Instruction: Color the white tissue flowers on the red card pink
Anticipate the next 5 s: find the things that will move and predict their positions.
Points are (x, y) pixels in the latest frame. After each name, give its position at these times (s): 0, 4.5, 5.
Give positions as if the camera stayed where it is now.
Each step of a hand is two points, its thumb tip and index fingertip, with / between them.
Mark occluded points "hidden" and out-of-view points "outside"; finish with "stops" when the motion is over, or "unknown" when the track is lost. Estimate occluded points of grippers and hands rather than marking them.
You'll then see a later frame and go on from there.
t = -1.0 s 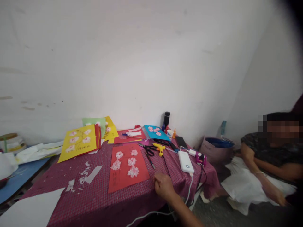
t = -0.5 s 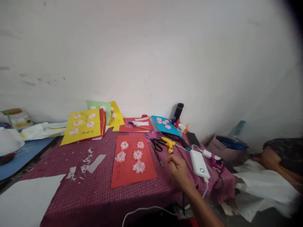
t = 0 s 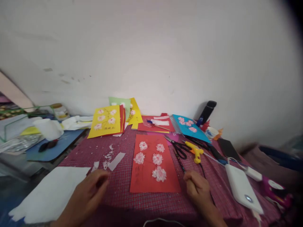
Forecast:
folded white tissue piece: (116, 161) (157, 159) (157, 162)
left hand: (109, 182)/(111, 179) (157, 152)/(158, 152) unknown
right hand: (189, 178)/(186, 184) (161, 157)/(159, 156) (160, 159)/(157, 158)

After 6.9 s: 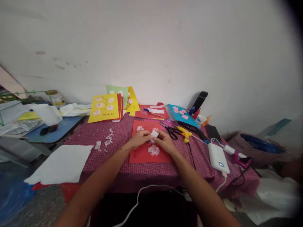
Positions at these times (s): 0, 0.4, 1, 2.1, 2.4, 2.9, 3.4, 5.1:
right hand: (153, 139)/(153, 136) (155, 136)/(155, 137) (155, 134)/(155, 138) (156, 135)/(157, 137) (155, 135)/(156, 138) (173, 134)/(172, 133) (172, 136)/(173, 132) (178, 131)/(175, 127)

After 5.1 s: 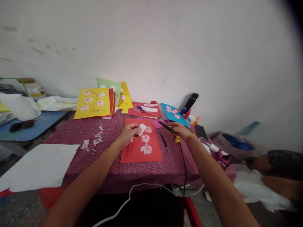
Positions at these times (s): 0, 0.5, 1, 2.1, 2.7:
folded white tissue piece: hidden (123, 119) hidden (117, 128) (118, 129)
black-handled scissors: (168, 128) (158, 123) (142, 136) (137, 144) (137, 144)
right hand: (171, 130)/(167, 125) (161, 126)/(156, 124) (146, 139)/(140, 136) (143, 143)/(136, 144) (143, 142)/(136, 144)

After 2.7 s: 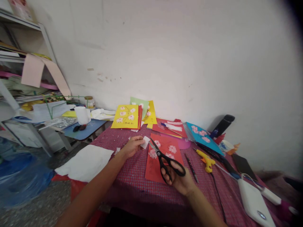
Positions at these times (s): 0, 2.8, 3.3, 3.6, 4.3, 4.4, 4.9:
black-handled scissors: (166, 162) (161, 168) (158, 167) (157, 165) (155, 160) stops
left hand: (146, 138)/(145, 142) (143, 139)/(144, 142) (143, 138)/(145, 141) (142, 137)/(144, 141) (140, 135)/(144, 142) (140, 135)/(144, 142) (144, 140)/(145, 143)
right hand: (171, 161)/(162, 161) (158, 171)/(156, 164) (157, 170)/(154, 165) (156, 169)/(154, 163) (153, 161)/(153, 161) stops

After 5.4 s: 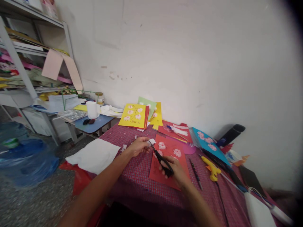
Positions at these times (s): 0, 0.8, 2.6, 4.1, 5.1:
folded white tissue piece: (151, 142) (149, 143) (147, 150) stops
black-handled scissors: (161, 161) (158, 159) (187, 156) (228, 159) (234, 160)
left hand: (152, 141)/(152, 143) (151, 142)/(151, 140) (148, 136)/(147, 138) (152, 142)/(149, 141) (151, 140)/(148, 140)
right hand: (160, 161)/(159, 161) (158, 158)/(157, 159) (164, 156)/(161, 156) (199, 162)/(201, 163) (191, 156)/(190, 156)

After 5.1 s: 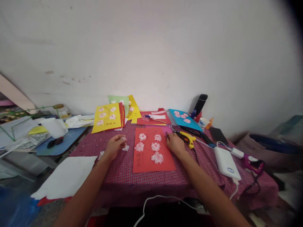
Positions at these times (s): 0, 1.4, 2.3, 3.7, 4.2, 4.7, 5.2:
folded white tissue piece: (125, 148) (125, 149) (144, 135) (146, 129) (147, 130) (149, 132) (151, 132)
small white tissue piece: (124, 139) (168, 133) (161, 132) (159, 129) (151, 132) stops
left hand: (126, 137)/(124, 138) (124, 146)/(122, 144) (141, 134)/(139, 136) (145, 129)/(141, 133) unknown
right hand: (168, 137)/(168, 137) (170, 133)/(169, 136) (162, 131)/(162, 135) (161, 128)/(160, 130) (152, 131)/(153, 135) (154, 133)/(155, 136) (153, 133)/(153, 130)

